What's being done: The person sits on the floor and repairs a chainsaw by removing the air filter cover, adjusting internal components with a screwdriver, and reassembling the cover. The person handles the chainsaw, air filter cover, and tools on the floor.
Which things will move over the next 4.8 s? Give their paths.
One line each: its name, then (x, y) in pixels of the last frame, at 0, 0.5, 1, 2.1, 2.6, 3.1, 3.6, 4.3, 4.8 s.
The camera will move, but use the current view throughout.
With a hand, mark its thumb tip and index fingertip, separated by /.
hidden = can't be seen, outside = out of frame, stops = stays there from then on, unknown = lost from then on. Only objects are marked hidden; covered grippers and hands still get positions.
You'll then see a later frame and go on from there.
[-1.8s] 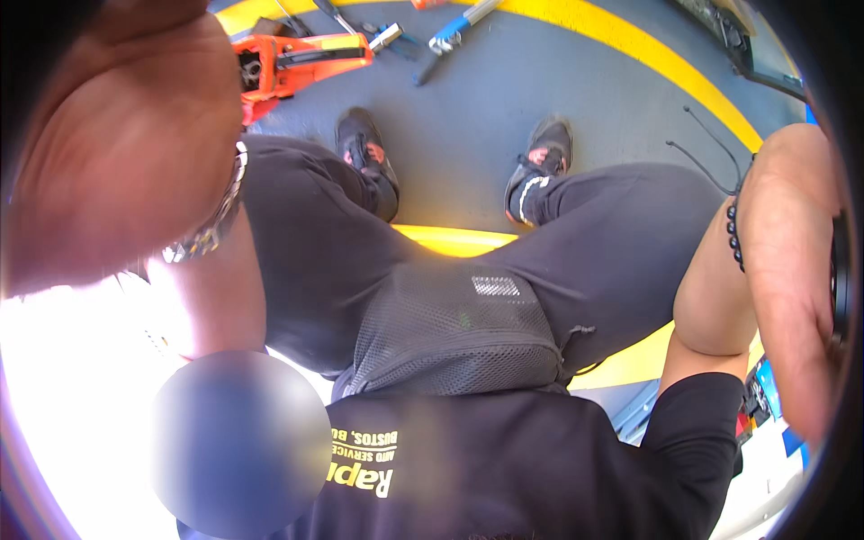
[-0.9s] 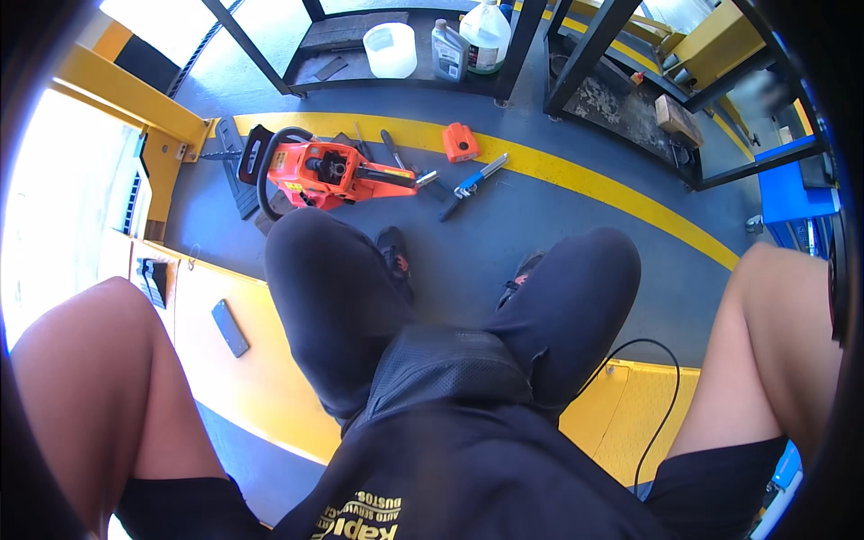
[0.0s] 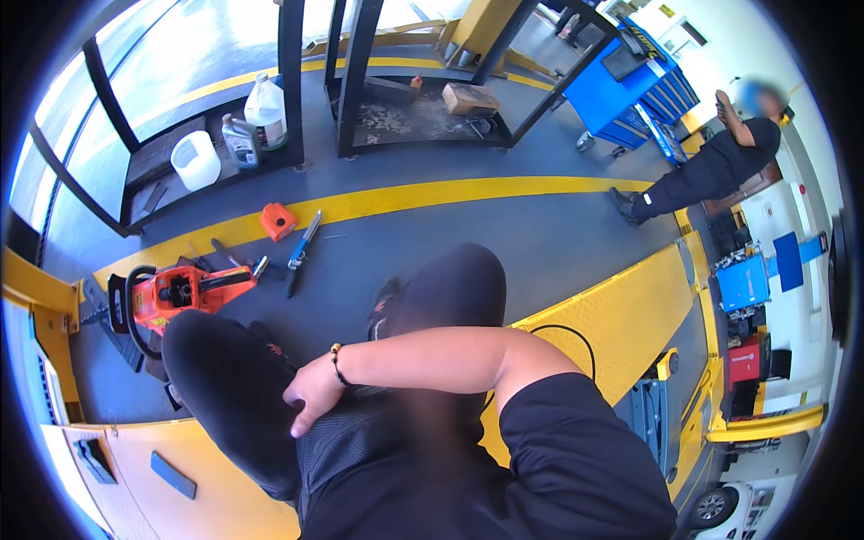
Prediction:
silver L-shaped hex key: hidden hidden hidden hidden hidden hidden (136, 332) (153, 287) (156, 282)
left hand: (297, 534)/(297, 532) (294, 516)/(287, 513) (339, 438)/(329, 418) (255, 504)/(252, 499) (177, 434)/(168, 431) (212, 372)/(218, 376) (142, 326)/(146, 326) (166, 298)/(163, 296) (168, 291)/(165, 285)
right hand: (297, 435)/(302, 406) (452, 435)/(448, 413) (477, 436)/(477, 434) (373, 292)/(377, 285) (348, 299)/(351, 299) (245, 262)/(245, 262) (183, 279)/(177, 277) (154, 289)/(147, 284) (154, 284)/(149, 282)

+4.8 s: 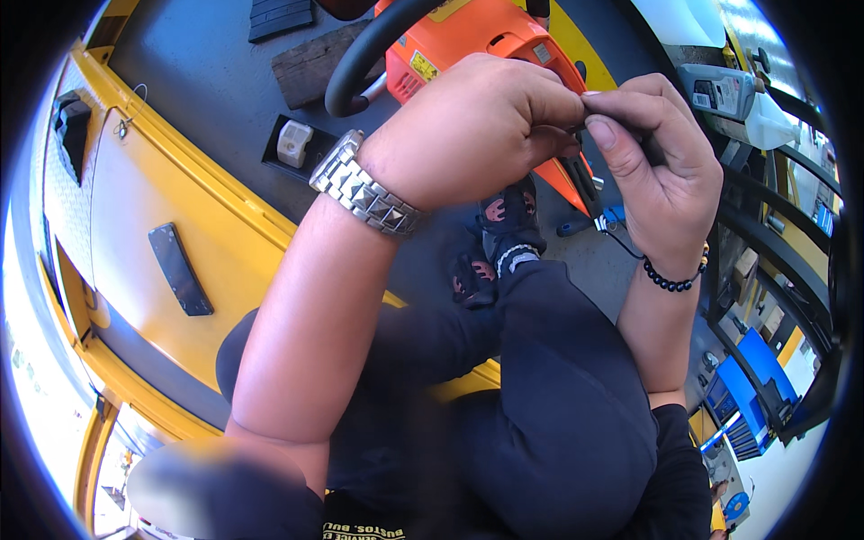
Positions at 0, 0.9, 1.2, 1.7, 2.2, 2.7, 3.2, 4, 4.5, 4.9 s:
orange chainsaw: (473, 38) (473, 38) (512, 75) (502, 64) (504, 59) (504, 59) (505, 60) (516, 56) stops
silver L-shaped hex key: (583, 108) (552, 151) (546, 164) (565, 164) (527, 153) (549, 176) (557, 170) (560, 168) (550, 157) (546, 176)
left hand: (565, 143)/(573, 124) (542, 127)/(549, 119) (488, 33)/(489, 3) (464, 6)/outside (458, 5)/outside (463, 11)/outside (458, 11)/outside (465, 11)/outside stops
right hand: (589, 121)/(589, 100) (552, 175)/(552, 152) (561, 150)/(552, 148) (579, 180)/(573, 205) (571, 142)/(550, 149) (575, 212)/(520, 159) (598, 149)/(520, 121) (610, 164)/(528, 126) (587, 125)/(539, 117) (551, 202)/(515, 151)

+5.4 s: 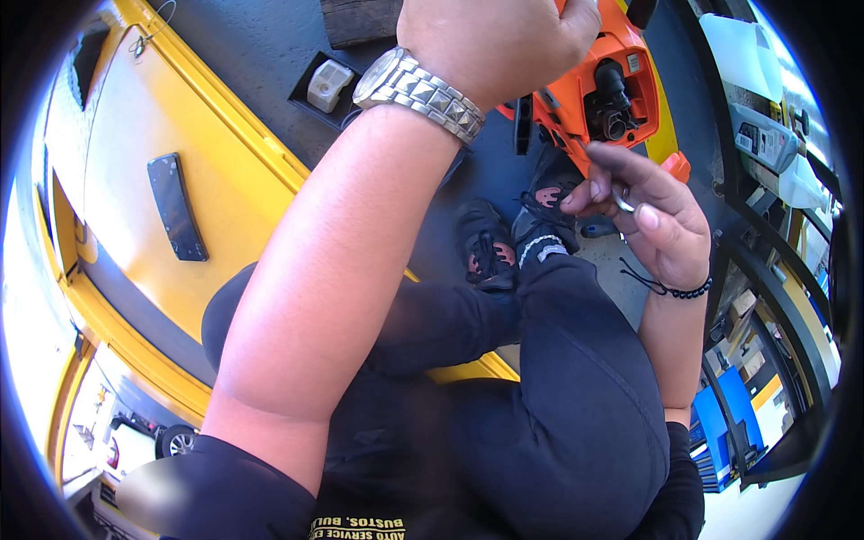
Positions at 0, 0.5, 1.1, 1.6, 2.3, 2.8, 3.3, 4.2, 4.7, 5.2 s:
orange chainsaw: (601, 47) (602, 46) (606, 53) (603, 54) (610, 55) (610, 57) (573, 48) (578, 49) (568, 49) (570, 46)
silver L-shaped hex key: (617, 197) (594, 204) (601, 159) (606, 209) (614, 170) (616, 164) (614, 168) (613, 173) (620, 176) (620, 168)
left hand: outside outside outside outside outside outside (526, 151)/(496, 117) (494, 94)/(512, 58) (491, 112)/(499, 86) (523, 32)/(493, 9)
right hand: (649, 213)/(588, 146) (611, 241)/(576, 194) (663, 166)/(628, 182) (646, 237)/(579, 186) (592, 206)/(634, 185) (650, 162)/(645, 127) (642, 152)/(629, 119) (638, 159)/(620, 126) (671, 156)/(633, 124) (664, 178)/(658, 162)

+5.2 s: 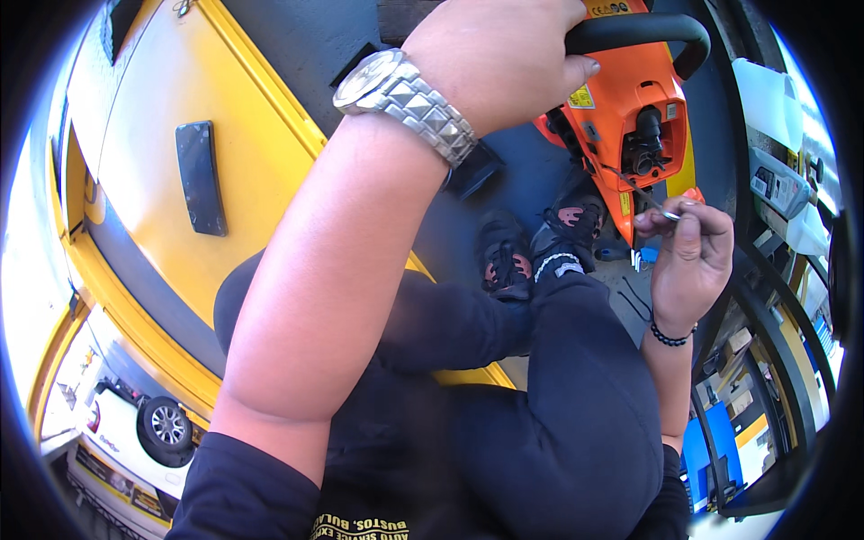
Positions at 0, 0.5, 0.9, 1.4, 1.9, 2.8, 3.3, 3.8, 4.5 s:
orange chainsaw: (625, 84) (632, 88) (630, 86) (615, 79) (603, 82) (606, 81) (613, 82) stops
silver L-shaped hex key: (649, 200) (660, 227) (655, 207) (744, 195) (735, 164) (720, 153) (726, 161) (718, 144) (727, 160)
left hand: (586, 63)/(560, 35) (594, 66)/(585, 52) (582, 65)/(564, 39) (540, 51)/(531, 29) (518, 72)/(520, 51) (523, 81)/(525, 66) (530, 85)/(532, 67) (529, 87)/(532, 69) (534, 90)/(537, 76)
right hand: (687, 214)/(683, 199) (628, 214)/(653, 228) (660, 217)/(669, 241) (764, 256)/(754, 246) (753, 193)/(745, 189) (737, 146)/(707, 105) (747, 157)/(702, 114) (702, 139)/(698, 135) (734, 138)/(713, 111)

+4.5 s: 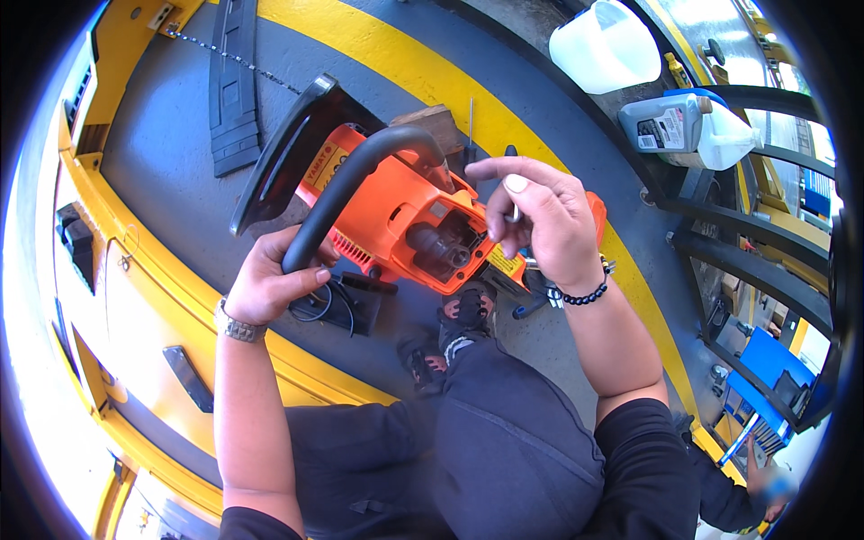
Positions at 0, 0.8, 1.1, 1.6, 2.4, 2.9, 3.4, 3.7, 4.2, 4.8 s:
orange chainsaw: (394, 209) (401, 213) (403, 212) (409, 213) (408, 212) (404, 215) (386, 212) (411, 218) (412, 214) (398, 207)
silver L-shaped hex key: (512, 213) (503, 222) (483, 198) hidden hidden (497, 192) (490, 209) (508, 195) (519, 190) (499, 233)
left hand: (322, 281)/(331, 255) (350, 271)/(357, 241) (360, 261)/(366, 234) (363, 251)/(371, 231) (366, 253)/(375, 229) (352, 262)/(361, 231) (338, 273)/(346, 244) (362, 260)/(368, 237) (368, 258)/(376, 237) (342, 269)/(353, 241)
right hand: (507, 185)/(474, 176) (517, 242)/(479, 182) (483, 217)/(470, 199) (493, 190)/(472, 189) (524, 153)/(493, 160) (513, 198)/(475, 181) (506, 174)/(488, 224) (535, 171)/(502, 177) (539, 161)/(522, 178) (521, 229)/(473, 215)

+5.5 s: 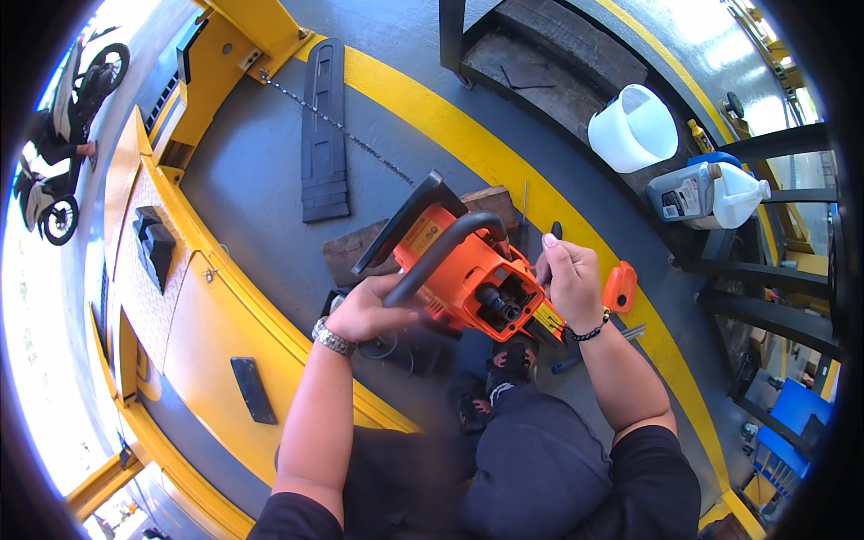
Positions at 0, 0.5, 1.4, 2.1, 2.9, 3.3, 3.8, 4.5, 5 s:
silver L-shaped hex key: (536, 267) (549, 265) (560, 252) (549, 268) (539, 284) (541, 277) (546, 263) (527, 273) (499, 345)
left hand: (414, 317)/(422, 296) (425, 313)/(432, 293) (440, 303)/(444, 285) (432, 309)/(439, 293) (407, 321)/(416, 304) (409, 322)/(417, 303) (409, 319)/(420, 298) (423, 309)/(431, 289) (429, 303)/(439, 284)
right hand: (547, 238)/(538, 272) (580, 239)/(569, 251) (592, 236)/(582, 253) (551, 269)/(553, 268) (555, 302)/(528, 273) (537, 297)/(537, 276) (536, 276)/(534, 259) (558, 309)/(556, 304) (521, 364)/(533, 360)

